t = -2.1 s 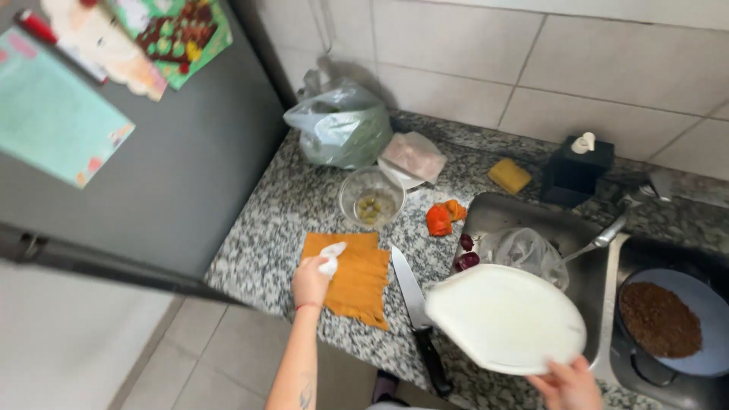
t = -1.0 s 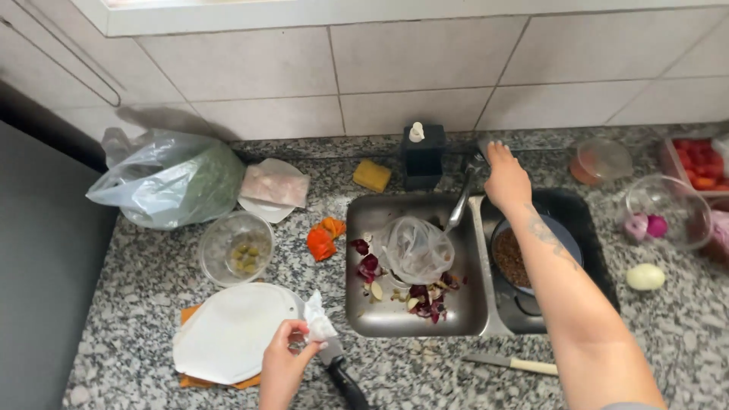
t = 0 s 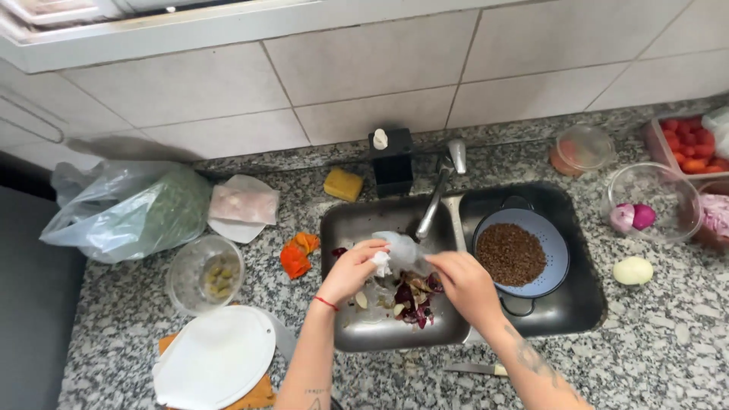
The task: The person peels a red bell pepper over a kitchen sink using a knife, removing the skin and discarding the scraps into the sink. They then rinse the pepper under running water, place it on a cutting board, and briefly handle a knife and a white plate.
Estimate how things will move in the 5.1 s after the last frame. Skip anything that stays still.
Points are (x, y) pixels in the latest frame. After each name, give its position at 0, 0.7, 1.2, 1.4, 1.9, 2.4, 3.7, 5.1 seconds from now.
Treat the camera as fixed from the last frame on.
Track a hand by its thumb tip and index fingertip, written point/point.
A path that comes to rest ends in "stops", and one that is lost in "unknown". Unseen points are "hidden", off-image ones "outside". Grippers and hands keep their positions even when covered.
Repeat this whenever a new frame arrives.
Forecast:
crumpled white paper towel: (380, 263) (330, 272) (366, 308) stops
small clear plastic bag: (402, 252) (366, 280) (402, 329) stops
yellow sponge: (343, 184) (343, 184) (343, 184) (343, 184) (343, 184) (343, 184) (343, 184) (411, 171)
pile of onion peels and scraps: (412, 301) (412, 301) (399, 269) (400, 271) (389, 265) (409, 290) (386, 299) (396, 304)
left hand: (378, 266)/(391, 257) (325, 288)/(319, 266) (367, 278)/(343, 264) (364, 259)/(341, 245) (427, 260)/(429, 246) (392, 272)/(396, 261) (405, 308)/(412, 310) (398, 180)/(402, 174)
right hand: (436, 270)/(425, 262) (383, 291)/(380, 286) (420, 267)/(418, 259) (406, 238)/(403, 231) (443, 276)/(446, 271) (419, 304)/(407, 294) (453, 317)/(437, 308) (522, 269)/(512, 258)

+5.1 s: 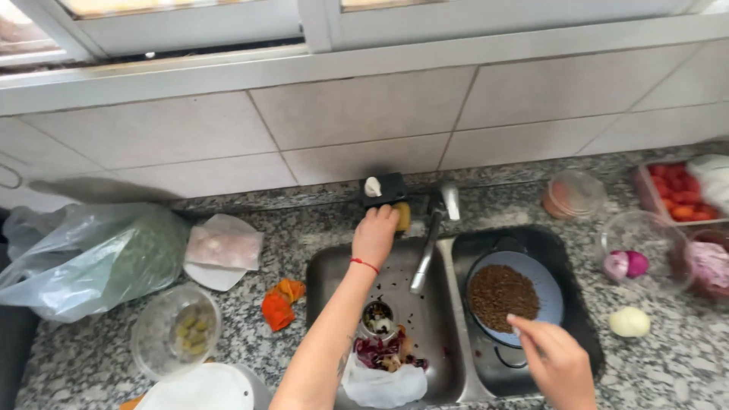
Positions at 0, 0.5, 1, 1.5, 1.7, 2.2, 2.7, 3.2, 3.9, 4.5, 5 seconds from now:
white oval cutting board: (199, 389) (199, 389) (199, 389) (199, 389) (199, 389) (199, 389) (199, 389) outside outside outside outside
large black-handled knife: (257, 389) (257, 389) outside outside outside outside (391, 375) (278, 380) outside outside outside
small cream-handled knife: hidden outside (330, 377) (271, 351) stops
yellow sponge: (401, 216) (384, 220) stops
red bell pepper piece: (276, 311) (276, 311) (276, 311) (276, 311) (276, 311) (275, 317) outside outside outside outside outside
left hand: (388, 226)/(392, 220) (331, 267)/(339, 247) outside outside outside (261, 315)/(267, 303) outside outside outside outside outside
right hand: (521, 333)/(510, 321) outside outside/(338, 401) outside outside outside outside outside outside outside outside

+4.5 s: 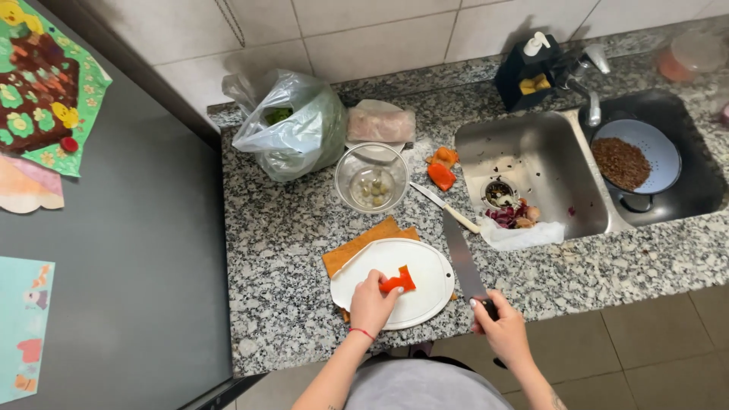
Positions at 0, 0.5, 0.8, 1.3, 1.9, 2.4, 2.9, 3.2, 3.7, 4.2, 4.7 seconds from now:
white oval cutting board: (394, 282) (389, 278) (387, 255) (393, 254) stops
large black-handled knife: (469, 273) (458, 279) (455, 251) (472, 282) (464, 272) (527, 223) (591, 178) (591, 176) (593, 228) (499, 281) (488, 274)
red bell pepper piece: (398, 281) (394, 255) stops
clear bowl of olives: (371, 178) (371, 178) (371, 178) (364, 183) (276, 219) stops
white plate with wrapped ham: (379, 125) (379, 125) (379, 125) (379, 125) (379, 125) (379, 125) (407, 114) (418, 117) (418, 117) (418, 117) (407, 123)
left hand: (399, 289)/(385, 286) (379, 325)/(389, 295) (381, 302)/(384, 274) (331, 203)/(333, 194) (251, 241)/(245, 238) (366, 183)/(368, 177) (423, 163)/(425, 155) (551, 209)/(555, 200) (512, 214)/(528, 210) (417, 160)/(412, 159) (397, 146)/(387, 144)
right hand: (475, 304)/(474, 304) (450, 297)/(456, 282) (445, 271)/(449, 264) (461, 297)/(465, 296) (462, 298)/(469, 282) (525, 254)/(533, 251) (564, 207)/(573, 194) (553, 201)/(570, 186) (582, 252)/(587, 255) (513, 307)/(518, 280) (514, 295)/(516, 279)

